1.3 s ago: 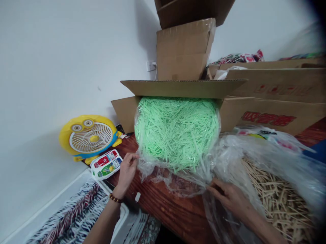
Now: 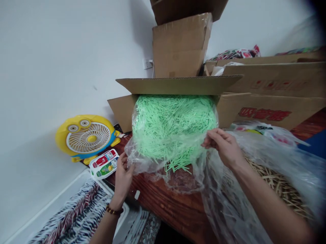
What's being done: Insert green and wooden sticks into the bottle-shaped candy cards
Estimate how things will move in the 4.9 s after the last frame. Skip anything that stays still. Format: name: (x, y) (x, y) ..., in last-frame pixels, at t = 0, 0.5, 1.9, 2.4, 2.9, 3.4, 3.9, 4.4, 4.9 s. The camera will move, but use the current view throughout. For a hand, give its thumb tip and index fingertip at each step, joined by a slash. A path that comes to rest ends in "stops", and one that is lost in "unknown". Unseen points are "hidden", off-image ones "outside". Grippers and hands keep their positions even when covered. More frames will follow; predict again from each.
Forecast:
clear plastic bag of green sticks: (172, 142) (170, 139) (170, 136) (167, 136) (165, 135) (165, 133) (171, 139) (171, 140) (170, 144)
left hand: (135, 163)/(126, 152) (140, 170)/(140, 161) (143, 125)/(139, 117) (142, 124)/(144, 123) (145, 119)/(146, 120) (157, 169)/(160, 162) (159, 190)/(165, 188) (135, 158)/(137, 163) (125, 177)/(126, 178)
right hand: (208, 132)/(208, 138) (190, 120)/(191, 109) unknown

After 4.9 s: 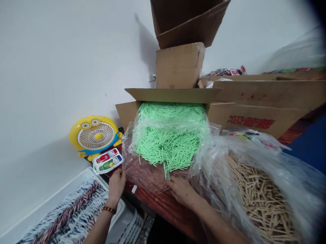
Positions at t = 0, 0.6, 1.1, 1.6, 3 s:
clear plastic bag of wooden sticks: (255, 190) (255, 190) (255, 190) (261, 205) (242, 195)
left hand: (124, 171)/(125, 173) (160, 190)/(167, 188) (166, 196)/(167, 187) (178, 209)/(181, 197) (213, 218)/(221, 212)
right hand: (174, 189)/(167, 186) (184, 193)/(178, 192) (186, 196)/(180, 196) (236, 220)/(231, 202) (281, 222)/(276, 209)

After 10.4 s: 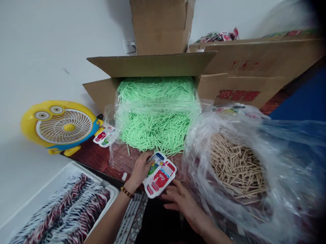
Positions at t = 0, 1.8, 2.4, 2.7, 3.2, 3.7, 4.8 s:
clear plastic bag of wooden sticks: (238, 168) (238, 168) (242, 169) (251, 157) (238, 164) hidden (247, 157)
bottle-shaped candy card: (160, 174) (190, 191) (248, 238) (252, 195) (252, 220) (243, 192) (284, 203)
bottle-shaped candy card: (159, 180) (153, 171) stops
left hand: (154, 160)/(156, 157) (185, 177)/(179, 182) (241, 217)/(241, 221) (245, 179)/(245, 185) (236, 204)/(231, 208) (236, 173)/(234, 178) (265, 189)/(267, 196)
right hand: (167, 191)/(166, 182) (192, 173)/(192, 177) (314, 186)/(314, 196) outside (293, 186)/(297, 181) unknown

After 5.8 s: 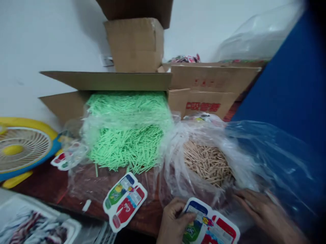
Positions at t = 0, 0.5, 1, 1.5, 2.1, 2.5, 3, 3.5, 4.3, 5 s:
bottle-shaped candy card: (209, 227) (156, 217) (134, 210) (135, 211) (134, 210) (134, 209) (117, 209) (113, 213) (110, 210) (112, 213)
left hand: (194, 213)/(193, 219) (141, 204)/(140, 218) (124, 200)/(123, 210) (127, 198)/(126, 207) (126, 197)/(125, 207) (126, 196)/(124, 206) (104, 206)/(106, 207) (100, 211)/(102, 209) (97, 209)/(100, 204) (102, 211)/(104, 207)
right hand: (234, 199)/(231, 197) (140, 155)/(140, 158) (147, 160)/(148, 160) (149, 155)/(146, 157) (139, 148)/(142, 149) (135, 152)/(139, 153) (135, 171)/(134, 172) (141, 161)/(140, 164) (142, 177)/(147, 174) (148, 169)/(148, 171)

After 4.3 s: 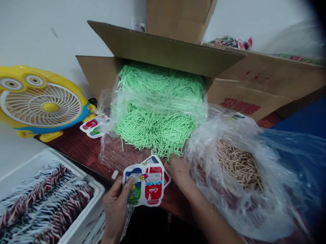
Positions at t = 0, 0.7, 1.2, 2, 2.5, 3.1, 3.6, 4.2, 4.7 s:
bottle-shaped candy card: (144, 184) (146, 188) (148, 188) (168, 205) (172, 206) (172, 189) (174, 171) (177, 171) (180, 171)
small bunch of green sticks: hidden hidden (174, 158) (182, 153) (183, 160) (173, 158) (169, 163) (169, 161) (171, 161)
left hand: (133, 180)/(132, 177) (137, 183)/(137, 181) (138, 184)/(138, 181) (157, 184)/(153, 194) (164, 177)/(159, 190) (165, 167)/(166, 167) (168, 167)/(169, 161) (172, 170)/(171, 162) (174, 168)/(175, 165)
right hand: (167, 161)/(171, 159) (175, 156)/(174, 158) (171, 160)/(169, 159) (182, 149)/(183, 147) (184, 157)/(181, 156) (177, 157)/(172, 143) (176, 163)/(172, 163) (178, 160)/(175, 161) (181, 158)/(181, 160)

